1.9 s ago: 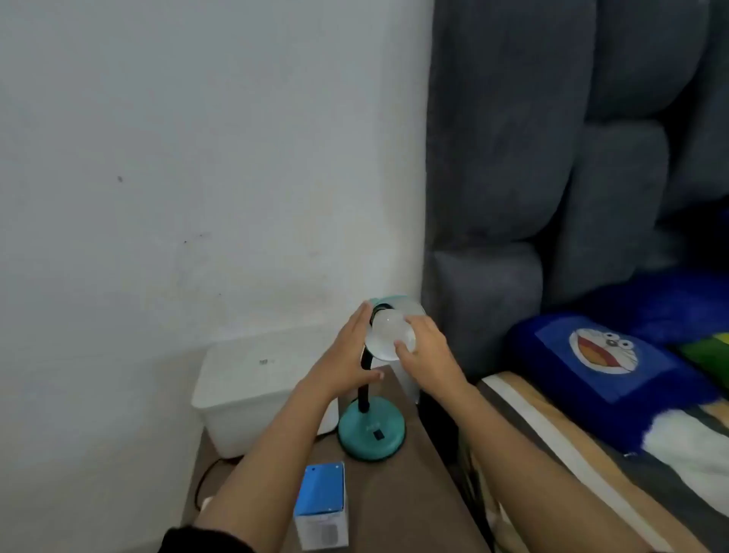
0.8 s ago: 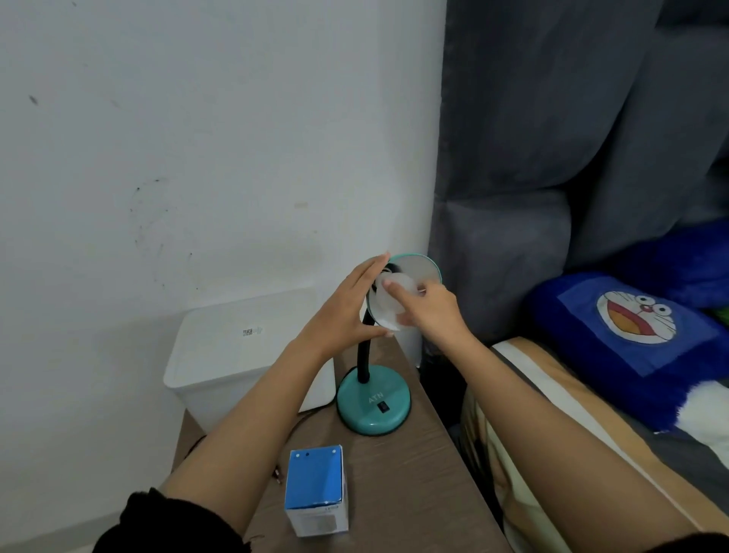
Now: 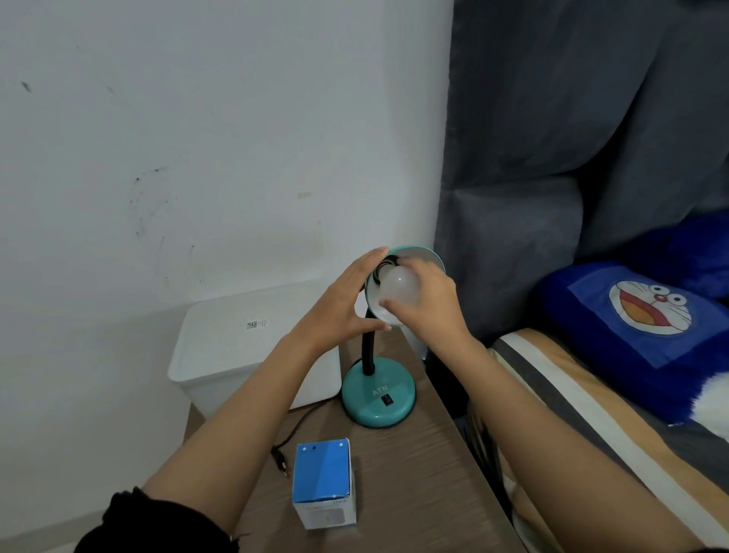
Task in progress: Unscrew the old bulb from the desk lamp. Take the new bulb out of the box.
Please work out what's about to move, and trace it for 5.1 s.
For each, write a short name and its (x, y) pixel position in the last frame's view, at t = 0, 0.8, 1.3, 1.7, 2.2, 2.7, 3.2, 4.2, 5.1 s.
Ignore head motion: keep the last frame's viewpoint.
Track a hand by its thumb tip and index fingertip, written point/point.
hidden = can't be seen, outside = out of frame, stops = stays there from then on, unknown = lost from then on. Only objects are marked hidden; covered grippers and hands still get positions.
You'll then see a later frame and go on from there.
white LED light bulb: (398, 285) (403, 284) (403, 286) (403, 287) (401, 288) (404, 287) (409, 291) (410, 490) (382, 511)
left hand: (394, 327)/(383, 249) (394, 330)/(385, 250) (396, 330)/(386, 250) (396, 329)/(386, 252) (398, 331)/(388, 254) (396, 330)/(385, 254) (397, 331)/(387, 252) (333, 521)/(313, 425) (334, 502)/(308, 433)
right hand: (382, 296)/(398, 258) (381, 286)/(405, 261) (387, 265)/(414, 275) (387, 269)/(410, 277) (396, 304)/(392, 260) (386, 275)/(406, 270) (402, 306)/(408, 267) (393, 498)/(412, 461) (330, 481)/(326, 429)

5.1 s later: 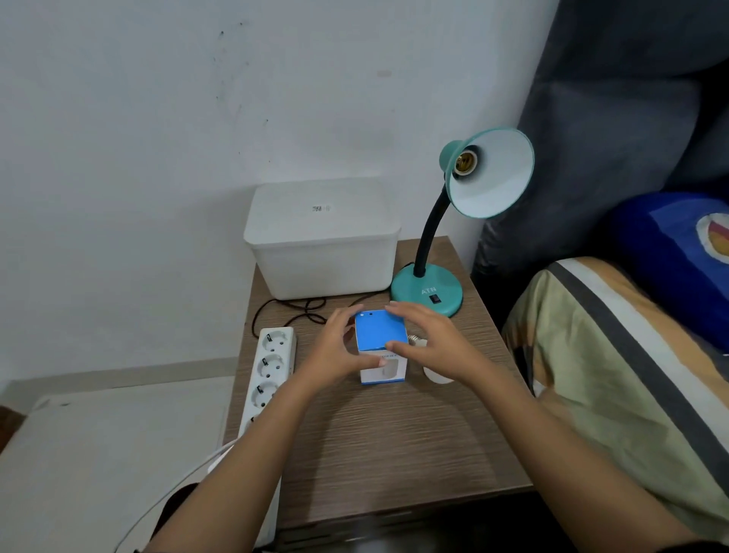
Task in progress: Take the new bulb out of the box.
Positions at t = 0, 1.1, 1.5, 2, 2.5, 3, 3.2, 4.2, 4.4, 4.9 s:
white LED light bulb: hidden (380, 333) (380, 333) (379, 333) (391, 325) (412, 328) (426, 323) (431, 286) (425, 283) (417, 315)
right hand: (386, 341)/(384, 303) (386, 264)/(394, 290) (374, 326)/(375, 307) (372, 343)/(375, 316) (376, 338)/(373, 305) (399, 347)/(405, 311) (416, 345)/(427, 311) (416, 279)/(422, 283) (409, 275)/(417, 277) (393, 335)/(406, 305)

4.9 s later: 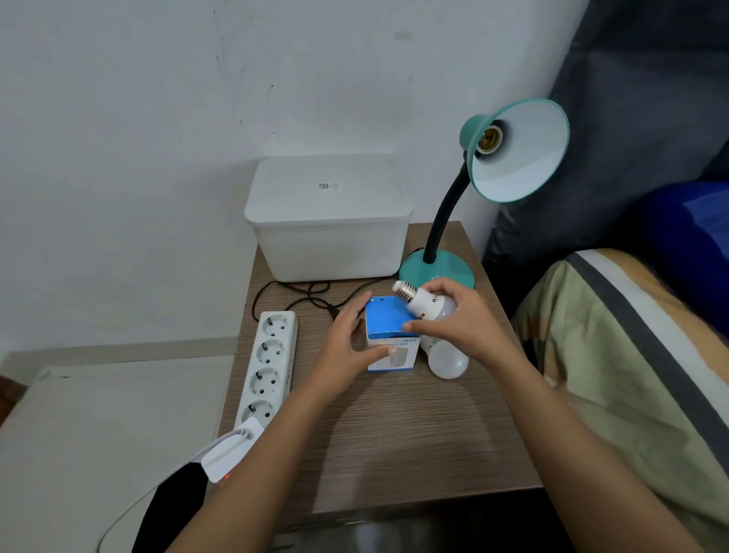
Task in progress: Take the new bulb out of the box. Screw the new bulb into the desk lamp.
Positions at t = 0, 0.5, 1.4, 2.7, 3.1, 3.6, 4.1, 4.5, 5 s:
white LED light bulb: (428, 304) (423, 310) (505, 268) (515, 148) (512, 147) (516, 143) (519, 140) (523, 143) (511, 145)
left hand: (396, 351)/(371, 294) (393, 349)/(375, 295) (414, 331)/(398, 264) (492, 197)/(508, 101) (490, 201)/(514, 100) (487, 199)/(506, 102) stops
right hand: (401, 325)/(416, 293) (402, 332)/(412, 298) (487, 268)/(507, 251) (490, 154)/(523, 122) (508, 170)/(510, 122) (496, 151)/(528, 110) (490, 142)/(532, 123) (509, 134)/(536, 121) (489, 156)/(529, 135)

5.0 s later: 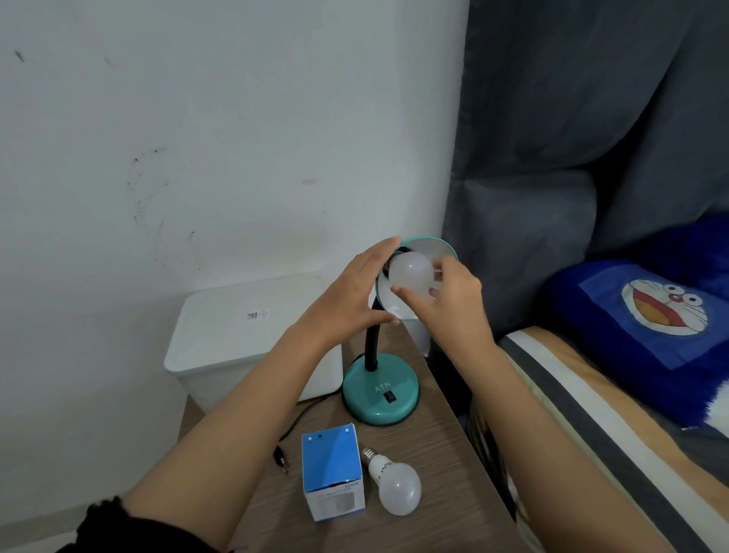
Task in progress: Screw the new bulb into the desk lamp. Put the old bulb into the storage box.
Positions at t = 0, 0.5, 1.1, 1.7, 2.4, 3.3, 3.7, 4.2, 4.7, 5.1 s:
white plastic storage box lid: (257, 315) (257, 315) (257, 315) (257, 315) (257, 315) (257, 315) (257, 315) (257, 315) (254, 316) (242, 294)
left hand: (400, 320)/(396, 237) (401, 321)/(396, 239) (399, 321)/(394, 240) (397, 323)/(393, 241) (398, 323)/(395, 240) (404, 318)/(399, 241) (372, 309)/(368, 246) (212, 310)/(195, 297) (214, 339)/(192, 321) (194, 325)/(149, 297)
right hand: (392, 286)/(425, 260) (398, 270)/(423, 251) (390, 277)/(428, 254) (389, 284)/(423, 256) (390, 297)/(412, 248) (394, 293)/(420, 254) (403, 263)/(411, 232) (290, 306)/(317, 278) (296, 318)/(317, 307) (279, 303)/(320, 284)

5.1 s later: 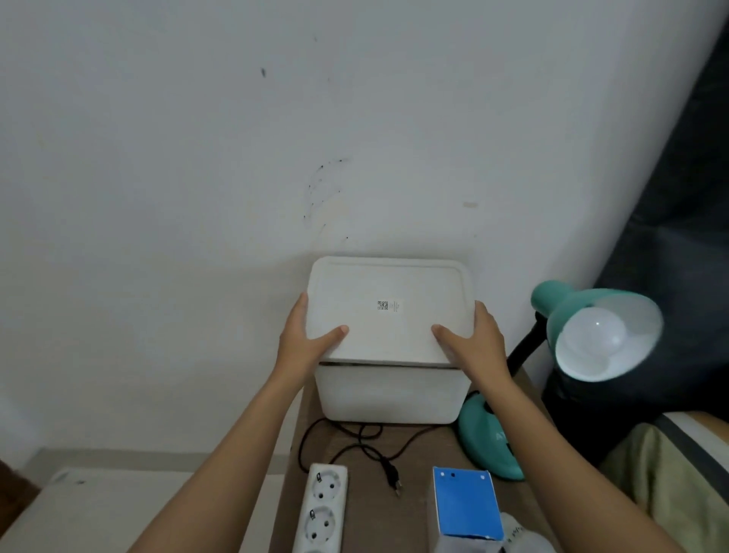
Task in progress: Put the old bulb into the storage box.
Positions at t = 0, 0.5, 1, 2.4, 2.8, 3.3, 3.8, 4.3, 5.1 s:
white LED light bulb: (523, 540) (523, 540) hidden (522, 535) (537, 466) (438, 321) (411, 340) (418, 351) (433, 398)
white plastic storage box lid: (388, 307) (424, 401) outside outside outside hidden hidden hidden outside
left hand: (346, 328)/(307, 293) (353, 446)/(285, 370) outside outside (423, 494)/(397, 504) (391, 331)/(372, 345) (381, 344)/(367, 343) (382, 336)/(366, 341) outside
right hand: (428, 324)/(462, 310) (505, 441)/(549, 391) outside outside/(533, 521) (525, 484)/(547, 431) (423, 325)/(443, 299) (402, 344)/(417, 329) (426, 336)/(432, 324) outside

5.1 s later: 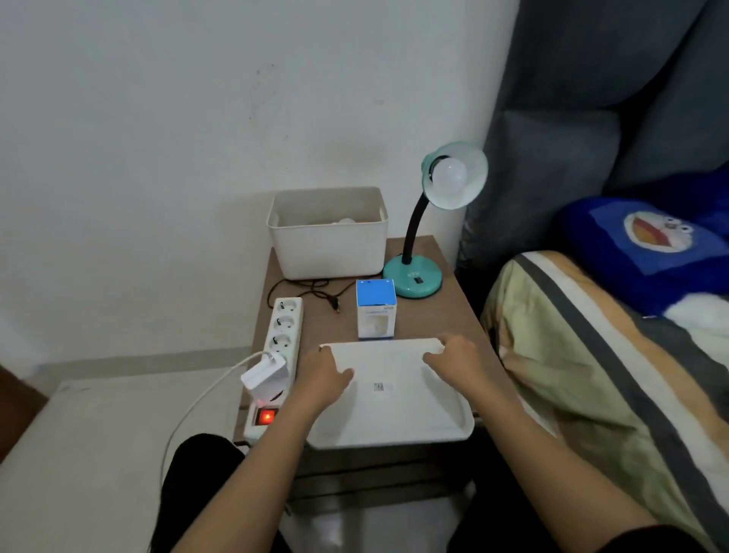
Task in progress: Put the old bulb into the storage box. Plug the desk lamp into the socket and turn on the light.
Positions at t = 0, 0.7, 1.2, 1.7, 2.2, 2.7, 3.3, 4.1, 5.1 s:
white plastic storage box lid: (386, 389) (391, 387) (376, 292) (326, 215) (325, 205) stops
black lamp plug with cord: (334, 302) (334, 302) (334, 302) (334, 302) (334, 302) (334, 302) (334, 302) (334, 302) (299, 290)
left hand: (351, 367)/(331, 353) (353, 388)/(322, 366) (334, 297)/(304, 283) (291, 215)/(266, 207) (294, 211)/(275, 205) (296, 204)/(270, 192) (294, 204)/(270, 195) (300, 312)/(289, 298) (302, 319)/(288, 295)
right hand: (426, 354)/(438, 343) (439, 387)/(458, 366) (430, 283)/(451, 266) (368, 214)/(382, 211) (364, 206)/(371, 205) (360, 199)/(382, 189) (360, 199)/(382, 194) (317, 282)/(318, 269) (286, 288)/(300, 285)

